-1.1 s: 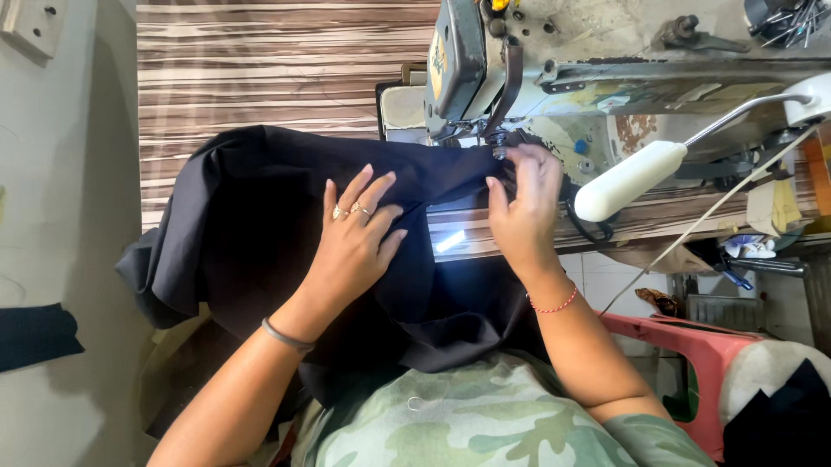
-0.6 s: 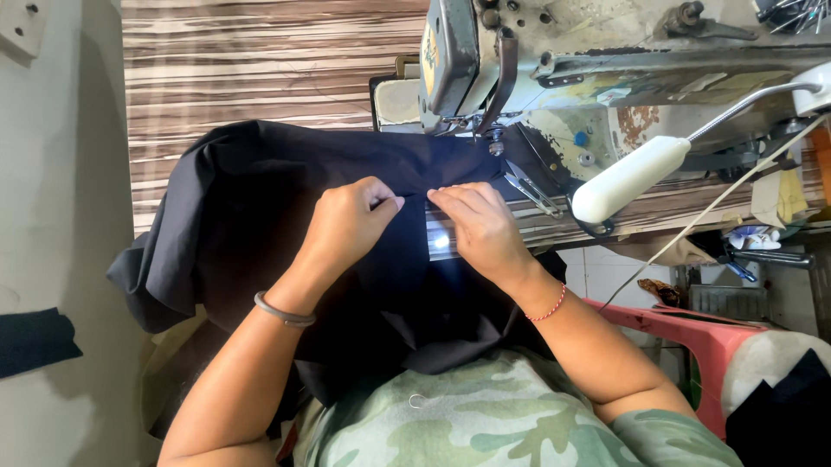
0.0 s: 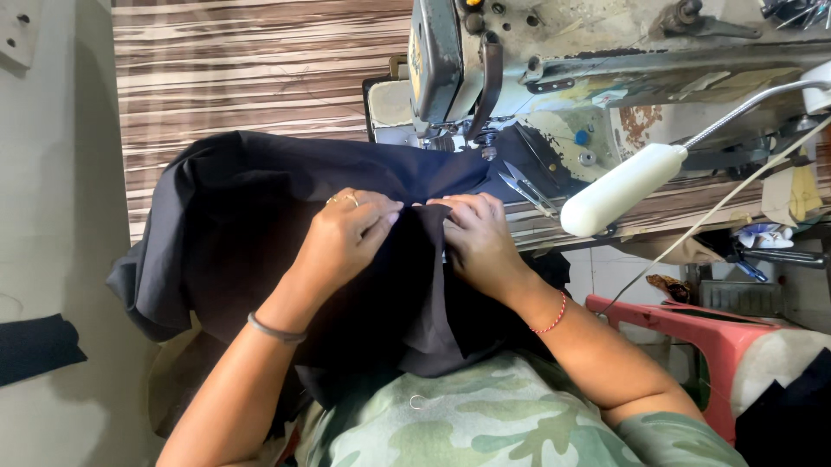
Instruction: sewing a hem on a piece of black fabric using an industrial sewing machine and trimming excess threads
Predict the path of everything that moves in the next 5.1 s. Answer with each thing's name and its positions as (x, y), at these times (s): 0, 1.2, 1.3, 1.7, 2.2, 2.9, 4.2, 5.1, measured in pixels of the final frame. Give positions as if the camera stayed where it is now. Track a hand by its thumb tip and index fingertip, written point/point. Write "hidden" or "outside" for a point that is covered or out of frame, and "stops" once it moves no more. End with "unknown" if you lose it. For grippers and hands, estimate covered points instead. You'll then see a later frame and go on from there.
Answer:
left hand: (396, 212)/(395, 214) (402, 248)/(409, 209) (402, 250)/(407, 212) (415, 256)/(412, 209) (426, 245)/(417, 208) (458, 263)/(448, 199) (467, 272)/(455, 200) (401, 224)/(406, 207)
right hand: (441, 230)/(433, 231) (463, 198)/(461, 194) (469, 202)/(467, 196) (465, 221)/(466, 216) (477, 187)/(466, 188) (491, 201)/(481, 204) (471, 220)/(482, 219) (463, 196)/(470, 205)

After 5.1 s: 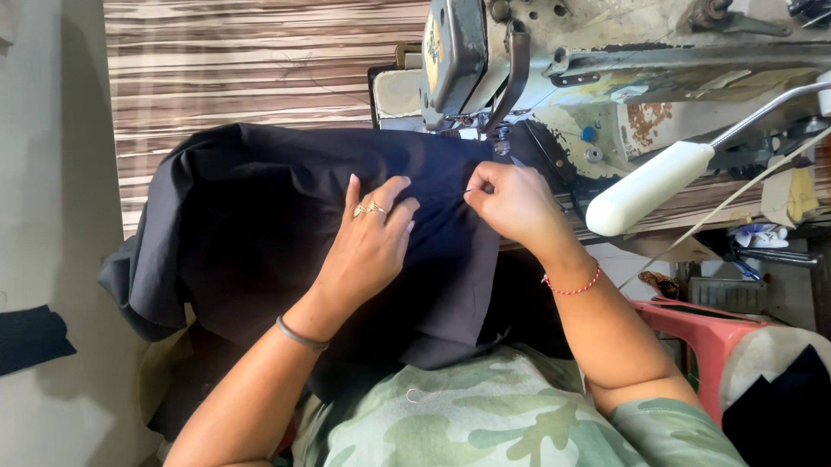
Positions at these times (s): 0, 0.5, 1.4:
left hand: (407, 221)/(412, 204) (425, 240)/(408, 210) (437, 254)/(417, 200)
right hand: (470, 194)/(476, 203) (467, 192)/(471, 205) (481, 209)/(481, 205)

